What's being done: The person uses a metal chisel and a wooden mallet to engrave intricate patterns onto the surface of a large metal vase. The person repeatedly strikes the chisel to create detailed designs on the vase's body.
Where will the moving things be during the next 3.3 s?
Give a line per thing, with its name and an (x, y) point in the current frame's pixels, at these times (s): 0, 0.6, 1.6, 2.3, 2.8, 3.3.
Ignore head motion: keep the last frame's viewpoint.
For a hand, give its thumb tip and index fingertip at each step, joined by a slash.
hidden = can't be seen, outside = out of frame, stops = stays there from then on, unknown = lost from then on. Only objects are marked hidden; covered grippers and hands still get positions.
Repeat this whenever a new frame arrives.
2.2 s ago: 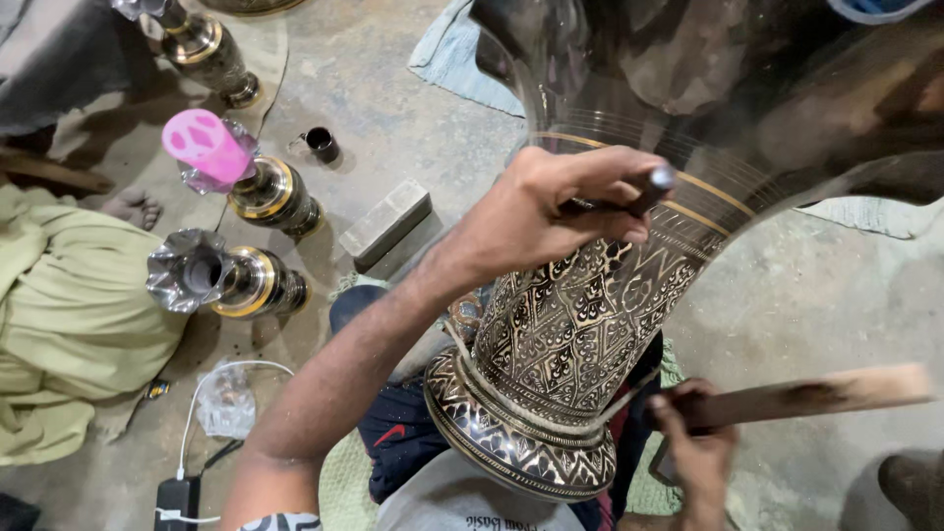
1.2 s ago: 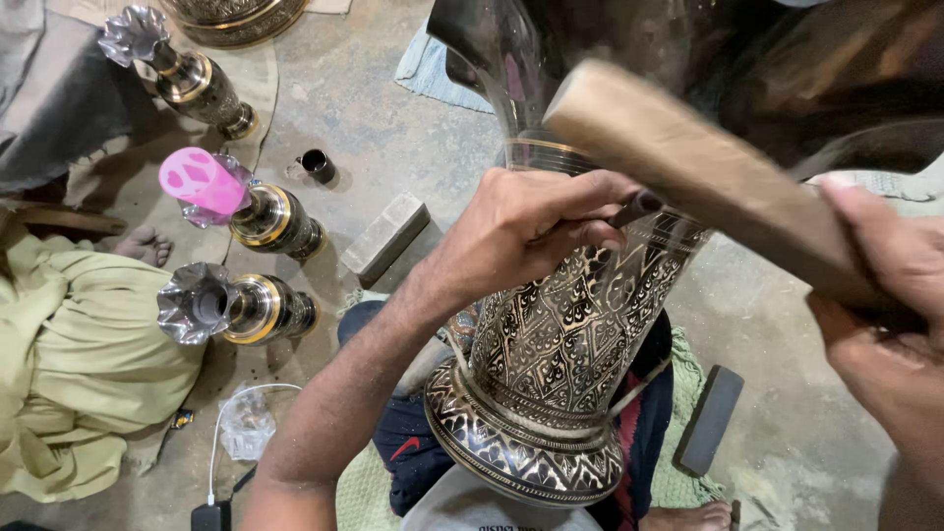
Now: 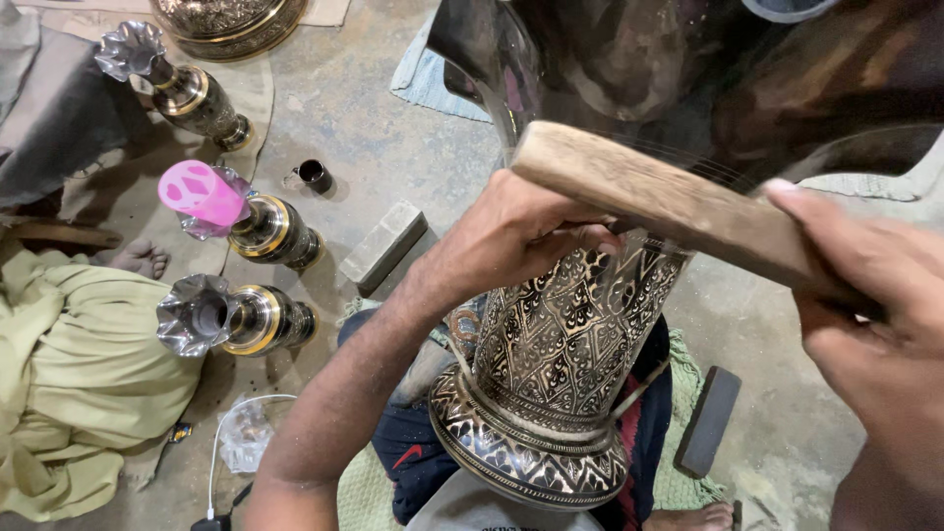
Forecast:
metal chisel: (617, 226) (598, 203) (577, 271) (571, 275) (572, 271) hidden
wooden mallet stick: (696, 215) (765, 185) (708, 216) (701, 222) (687, 211) (699, 192)
left hand: (604, 238)/(629, 203) (610, 226)/(624, 173) (630, 247)/(612, 240) (611, 256)/(610, 240) (616, 249)/(611, 235) (569, 220)/(552, 190)
right hand: (788, 284)/(803, 189) (838, 301)/(847, 222) (871, 261)/(853, 208) (848, 263)/(841, 206) (849, 262)/(847, 212) (850, 257)/(853, 198)

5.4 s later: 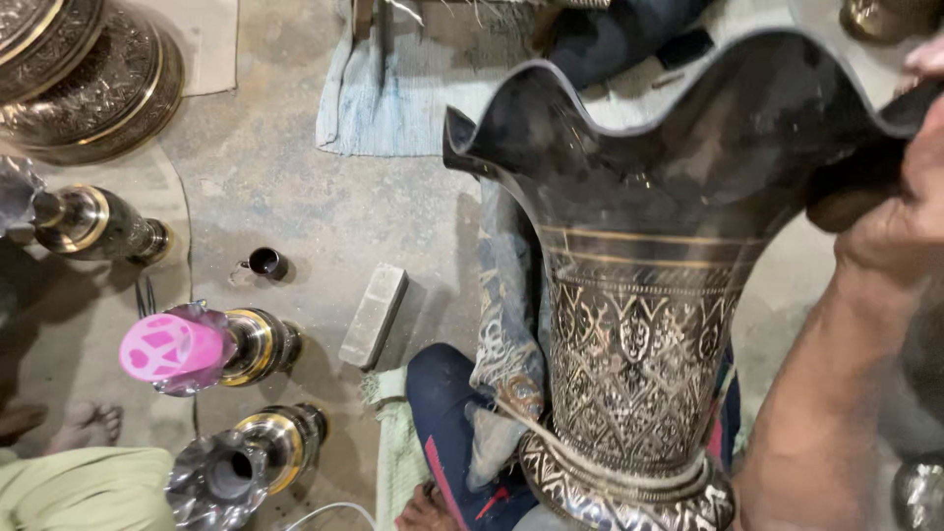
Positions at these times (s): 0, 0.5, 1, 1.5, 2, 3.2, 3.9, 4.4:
metal chisel: hidden hidden hidden outside (392, 435) (754, 295) (743, 296) (752, 305)
wooden mallet stick: (878, 180) (891, 190) outside outside (771, 377) (908, 259) (836, 256) (850, 229)
large engraved metal vase: (645, 295) (652, 305) (693, 312) (699, 317) (659, 287) stops
left hand: (424, 470)/(406, 472) (420, 473)/(400, 474) (433, 485)/(414, 482) (465, 516)/(451, 529) (411, 431)/(394, 406) (743, 315)/(764, 266) (730, 310)/(747, 273) (732, 314)/(754, 273)
right hand: outside/(898, 88) outside/(902, 107) outside outside (786, 462)/(749, 412) (921, 359)/(925, 328) outside/(938, 271) outside

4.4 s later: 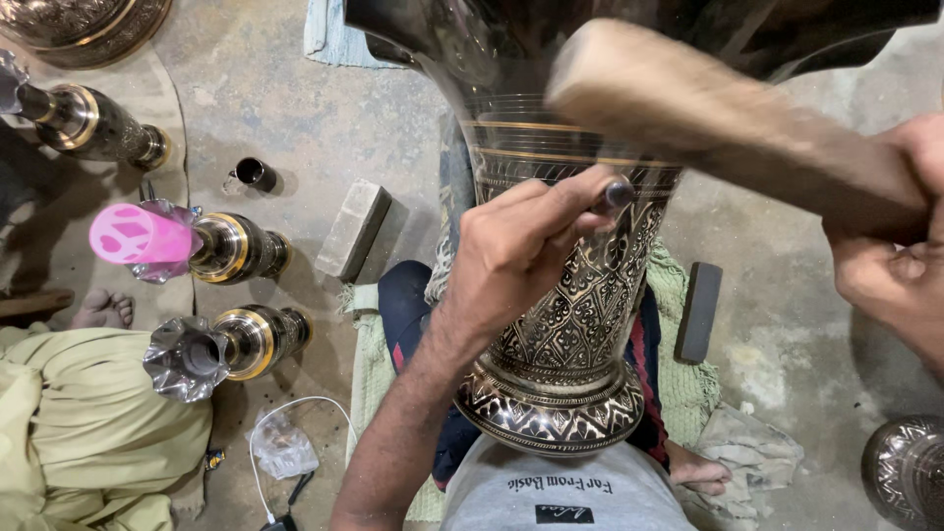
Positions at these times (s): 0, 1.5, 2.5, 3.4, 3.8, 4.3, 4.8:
metal chisel: (605, 202) hidden (650, 179) (670, 199) (676, 194) (672, 199) (680, 203)
wooden mallet stick: (745, 136) (691, 160) (858, 191) (796, 184) (783, 190) (850, 193) (853, 198)
left hand: (592, 213)/(602, 167) (567, 221)/(599, 188) (639, 211)/(660, 152) (641, 223)/(684, 178) (647, 216)/(687, 168) (649, 217)/(682, 172) (651, 221)/(700, 170)
right hand: (840, 204)/(852, 171) (793, 214)/(794, 174) (803, 295)/(835, 250) (805, 275)/(840, 203) (791, 278)/(814, 231) (781, 283)/(809, 230) (780, 283)/(797, 251)

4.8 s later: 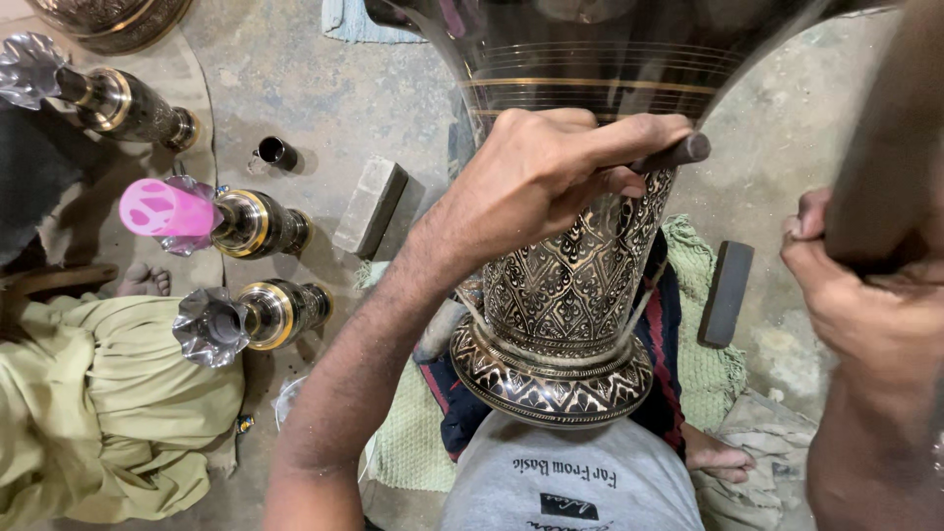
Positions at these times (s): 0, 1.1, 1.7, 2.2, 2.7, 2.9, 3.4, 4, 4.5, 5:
metal chisel: (664, 156) (679, 179) (672, 176) (661, 181) (670, 188) (667, 190) (639, 158) (660, 159) (660, 167) (644, 163)
wooden mallet stick: (892, 148) (815, 191) (771, 181) (754, 182) (886, 193) (811, 189) (822, 155) (773, 128) (764, 142) (765, 129)
left hand: (636, 179)/(681, 117) (648, 202)/(705, 149) (638, 197)/(692, 140) (636, 195)/(681, 152) (640, 209)/(688, 157) (641, 211)/(691, 156) (630, 194)/(652, 132) (619, 191)/(657, 129) (630, 198)/(655, 136) (624, 190)/(635, 139)
right hand: (803, 250)/(824, 213) (766, 256)/(808, 206) (769, 270)/(810, 216) (777, 267)/(817, 228) (773, 251)/(805, 228) (770, 244)/(829, 180) (768, 250)/(821, 191) (853, 218)/(861, 196) (832, 216)/(851, 199) (828, 203)/(838, 168)

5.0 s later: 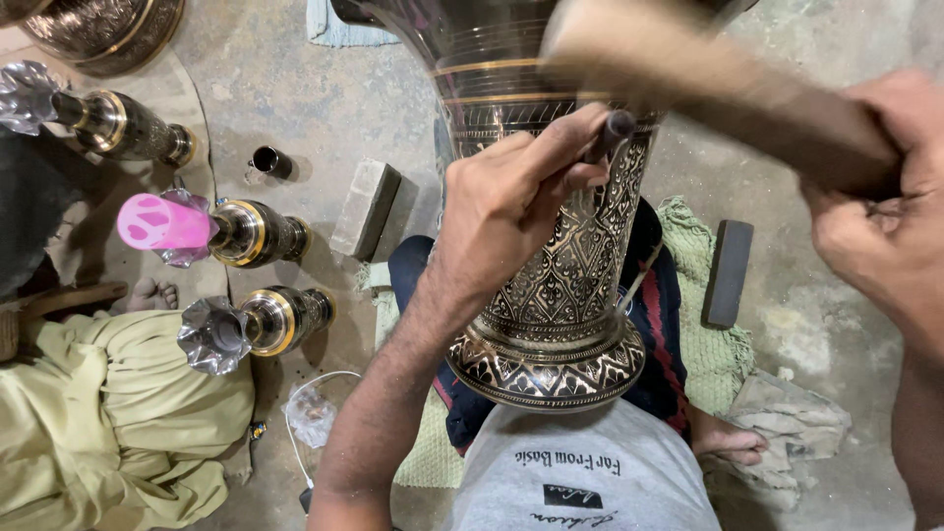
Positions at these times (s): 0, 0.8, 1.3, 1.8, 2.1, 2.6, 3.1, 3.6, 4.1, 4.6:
metal chisel: (606, 139) (604, 144) (610, 149) (611, 146) (603, 152) (627, 166) (627, 159) (629, 163) (623, 172) (631, 157)
wooden mallet stick: (730, 96) (824, 100) (828, 80) (744, 89) (722, 124) (725, 132) (801, 114) (707, 123) (697, 142) (750, 108)
left hand: (590, 168)/(593, 114) (578, 176)/(599, 116) (573, 181)/(603, 122) (594, 183)/(612, 118) (594, 179)/(612, 109) (604, 194)/(628, 136) (611, 190)/(627, 127) (614, 194)/(631, 130) (611, 194)/(638, 135) (612, 189)/(633, 129)
right hand: (800, 166)/(806, 129) (770, 154)/(786, 138) (784, 147)/(793, 121) (832, 166)/(833, 134) (804, 178)/(813, 176) (755, 218)/(769, 173) (777, 201)/(791, 179) (763, 198)/(768, 181) (777, 196)/(785, 180) (784, 188)/(798, 161)

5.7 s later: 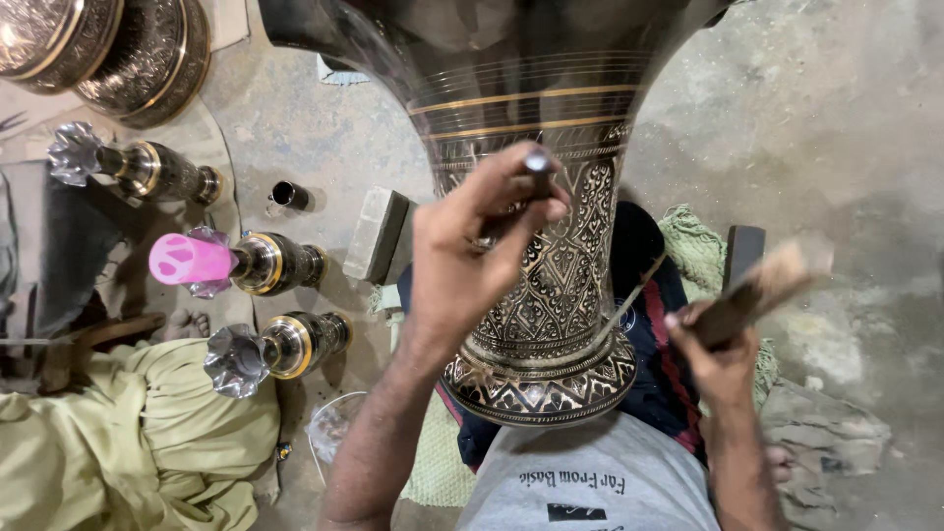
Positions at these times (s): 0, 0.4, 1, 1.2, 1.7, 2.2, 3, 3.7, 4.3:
metal chisel: (540, 177) (578, 193) (586, 194) (587, 193) (583, 195) (584, 186) (587, 170) (608, 177) (606, 188)
wooden mallet stick: (752, 298) (747, 259) (679, 160) (689, 138) (672, 159) (641, 173) (684, 143) (784, 126) (685, 165)
left hand: (547, 200)/(544, 149) (575, 222)/(581, 161) (564, 220)/(578, 165) (567, 222)/(583, 161) (572, 217)/(590, 162) (571, 216)/(576, 188) (593, 192)/(596, 152) (602, 204)/(615, 147) (598, 208)/(613, 152)
right hand: (669, 323)/(686, 317) (704, 320)/(714, 303) (786, 244)/(769, 152) (756, 230)/(770, 124) (777, 235)/(769, 152) (785, 206)/(730, 124) (774, 208)/(761, 131) (763, 208)/(768, 186) (773, 206)/(769, 183)

